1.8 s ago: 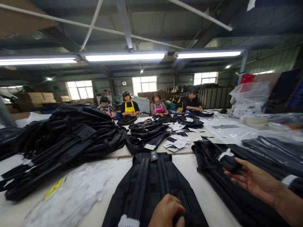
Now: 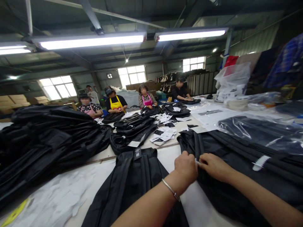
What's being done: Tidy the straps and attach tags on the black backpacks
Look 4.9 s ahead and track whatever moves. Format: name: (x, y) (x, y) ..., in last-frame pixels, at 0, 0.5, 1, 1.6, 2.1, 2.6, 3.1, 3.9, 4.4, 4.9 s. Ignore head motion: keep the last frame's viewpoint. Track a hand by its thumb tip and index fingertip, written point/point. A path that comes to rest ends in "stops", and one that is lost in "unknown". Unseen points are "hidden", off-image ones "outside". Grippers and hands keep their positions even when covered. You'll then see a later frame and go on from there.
black backpack: (237, 173) (243, 172) (244, 172) (245, 175) (244, 179) (258, 187) (257, 184) (241, 181) (240, 178) (235, 173)
white serrated plastic strap tie: (197, 162) (216, 157) (225, 135) (248, 158) (257, 170) (279, 189) (285, 195) (296, 208) (290, 209) (294, 212)
left hand: (198, 165)/(196, 163) (199, 162)/(199, 158) (224, 155)/(224, 161) (225, 153)/(231, 162) (216, 136)/(231, 153) (226, 148)/(231, 151) (243, 165)/(249, 182) (240, 168)/(242, 158) (228, 163)/(232, 159) (225, 163)/(227, 160)
right hand: (199, 164)/(203, 168) (211, 146)/(216, 149) (223, 136)/(227, 138) (218, 128)/(231, 133) (225, 134)/(237, 139) (237, 141)/(243, 161) unknown

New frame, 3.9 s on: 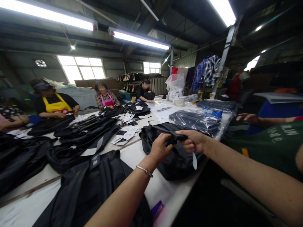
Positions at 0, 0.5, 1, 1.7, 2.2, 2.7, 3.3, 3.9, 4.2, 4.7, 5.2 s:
black backpack: (174, 153) (174, 152) (173, 150) (174, 150) (175, 149) stops
white serrated plastic strap tie: (194, 158) (192, 160) (194, 161) (195, 167) (197, 161) (193, 170) (190, 151) (179, 148) (180, 152) (176, 156) (173, 155)
left hand: (174, 145)/(174, 138) (169, 145)/(171, 141) (168, 145)/(170, 143) (165, 148)/(165, 144) (173, 145)/(174, 143) (167, 140)/(175, 151) (163, 149)/(167, 149) (157, 152)/(158, 152) stops
right hand: (177, 133)/(180, 140) (176, 136)/(181, 141) (178, 138)/(182, 142) (179, 140)/(184, 147) (181, 137)/(186, 141) (176, 145)/(181, 150) (182, 147)/(183, 149) (174, 139)/(177, 140) (181, 145)/(182, 142) (182, 155)/(182, 156) (179, 161)/(172, 160)

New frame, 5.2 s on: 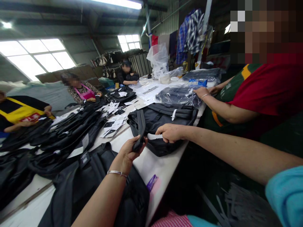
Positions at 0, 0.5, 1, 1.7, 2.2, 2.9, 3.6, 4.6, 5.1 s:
white serrated plastic strap tie: (157, 136) (152, 136) (152, 136) (158, 137) (150, 134) (140, 136) (141, 139) (143, 138) (142, 137)
left hand: (141, 137)/(143, 136) (142, 137)/(143, 136) (145, 136)/(145, 134) (145, 134)/(145, 134) (146, 139)/(145, 135) (147, 140)/(146, 135) (147, 138)/(149, 139) (148, 137)/(147, 135) (147, 137)/(149, 136)
right hand: (164, 140)/(157, 140) (150, 137)/(152, 136) (144, 131)/(147, 134) (146, 130)/(151, 132) (152, 132)/(151, 132) (141, 135)/(145, 136) (141, 137)/(141, 140) (145, 137)/(140, 138) (142, 136)/(140, 138)

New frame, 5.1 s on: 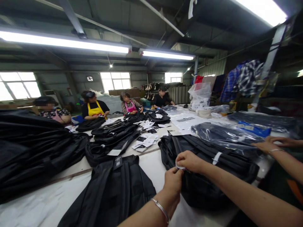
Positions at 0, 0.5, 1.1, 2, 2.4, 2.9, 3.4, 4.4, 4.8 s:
white serrated plastic strap tie: (179, 166) (182, 168) (181, 168) (179, 168) (179, 167) (178, 168) (178, 168) (175, 163) (180, 152)
left hand: (186, 170)/(187, 170) (187, 169)/(186, 169) (187, 168)/(187, 167) (187, 168)/(189, 170) (188, 170)/(188, 172) (187, 170)/(187, 172) (185, 170)/(186, 171) (182, 166)/(180, 170) (188, 154)/(187, 157)
right hand: (180, 166)/(177, 167) (185, 167)/(177, 166) (185, 168)/(177, 167) (181, 166)/(180, 168) (185, 167)/(180, 167) (180, 166)/(178, 168) (181, 167)/(182, 169) (188, 169)/(175, 159) (192, 170)/(183, 153)

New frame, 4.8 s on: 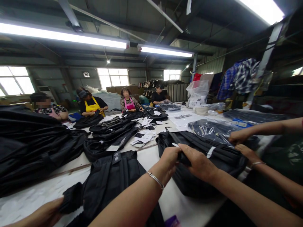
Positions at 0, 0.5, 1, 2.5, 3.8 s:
black backpack: (201, 163) (196, 161) (194, 161) (200, 159) (202, 161)
white serrated plastic strap tie: (176, 146) (207, 141) (206, 141) (203, 145) (185, 155)
left hand: (183, 148)/(182, 150) (201, 159)/(199, 149) (209, 155)/(206, 143) (212, 177)/(210, 157) (189, 159)/(190, 164)
right hand: (186, 162)/(178, 147) (211, 140)/(213, 139) (214, 140)/(211, 140) unknown

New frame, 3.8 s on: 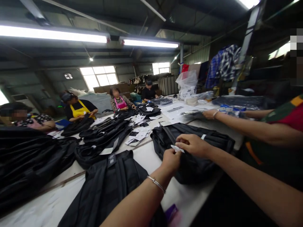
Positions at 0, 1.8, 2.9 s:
left hand: (182, 152)/(183, 156) (178, 147)/(177, 153) (176, 142)/(177, 147)
right hand: (176, 145)/(177, 144) (178, 147)/(186, 153) (186, 142)/(185, 147)

